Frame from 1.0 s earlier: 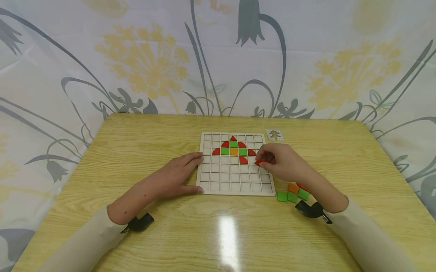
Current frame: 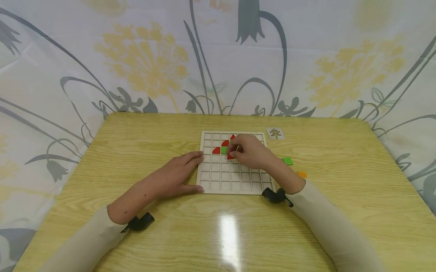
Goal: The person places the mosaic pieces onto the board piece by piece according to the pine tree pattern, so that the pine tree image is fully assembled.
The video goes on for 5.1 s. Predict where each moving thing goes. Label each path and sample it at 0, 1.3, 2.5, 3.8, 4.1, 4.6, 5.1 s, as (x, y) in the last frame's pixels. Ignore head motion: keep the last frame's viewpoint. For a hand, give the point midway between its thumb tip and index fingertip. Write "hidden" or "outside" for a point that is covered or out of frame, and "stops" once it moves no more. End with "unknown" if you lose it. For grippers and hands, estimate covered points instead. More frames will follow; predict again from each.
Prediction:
green square mosaic piece: (288, 161) (288, 161) hidden (288, 162) (286, 163) (285, 164) (274, 160)
right hand: (231, 155) (227, 158) (265, 163) (288, 163) (286, 164) (285, 164) (275, 160)

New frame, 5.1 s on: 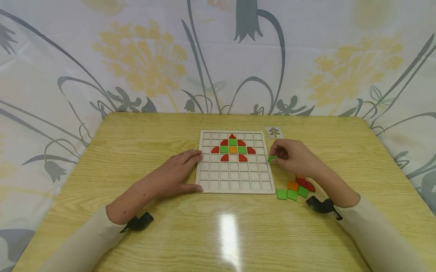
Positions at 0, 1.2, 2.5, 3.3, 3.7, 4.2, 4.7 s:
green square mosaic piece: (272, 159) (237, 158) (233, 157) stops
right hand: (274, 159) (240, 156) (237, 155) (264, 158) (283, 165) (303, 175) (308, 184)

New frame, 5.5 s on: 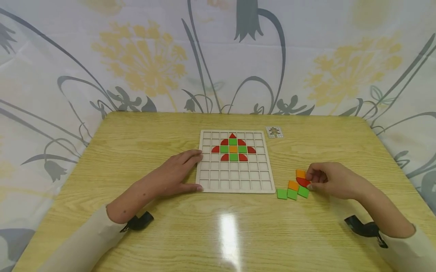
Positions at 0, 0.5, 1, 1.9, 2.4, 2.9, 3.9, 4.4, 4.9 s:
red quarter-circle mosaic piece: (309, 184) (309, 183) (310, 182) (278, 168) (258, 164) (253, 166) stops
right hand: (307, 184) (307, 183) (309, 181) (278, 165) (258, 162) (254, 163) (270, 165) (293, 174) (301, 182)

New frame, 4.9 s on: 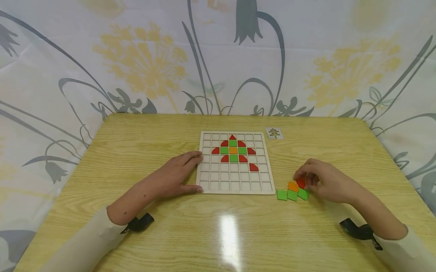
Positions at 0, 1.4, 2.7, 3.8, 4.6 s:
red quarter-circle mosaic piece: (301, 184) (304, 186) (329, 212) (312, 190) (300, 185)
right hand: (301, 183) (303, 185) (309, 189) (310, 191) (297, 186)

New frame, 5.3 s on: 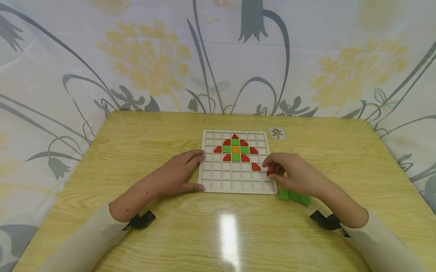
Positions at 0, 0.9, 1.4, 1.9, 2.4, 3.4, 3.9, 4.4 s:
red quarter-circle mosaic piece: (270, 173) (234, 168) (221, 164) (217, 166) stops
right hand: (268, 172) (237, 168) (223, 164) (218, 164) (220, 165) (258, 165) (278, 180) (282, 196)

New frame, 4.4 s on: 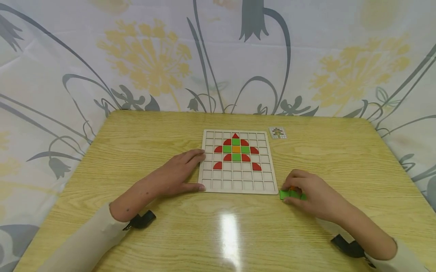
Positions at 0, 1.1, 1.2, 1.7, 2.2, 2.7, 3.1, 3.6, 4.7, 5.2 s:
green square mosaic piece: (285, 195) (281, 198) (279, 196) (258, 182) (236, 167) (227, 165) stops
right hand: (283, 196) (284, 196) (281, 194) (261, 181) (239, 166) (229, 163) (229, 164) (234, 163) (288, 182) (302, 199)

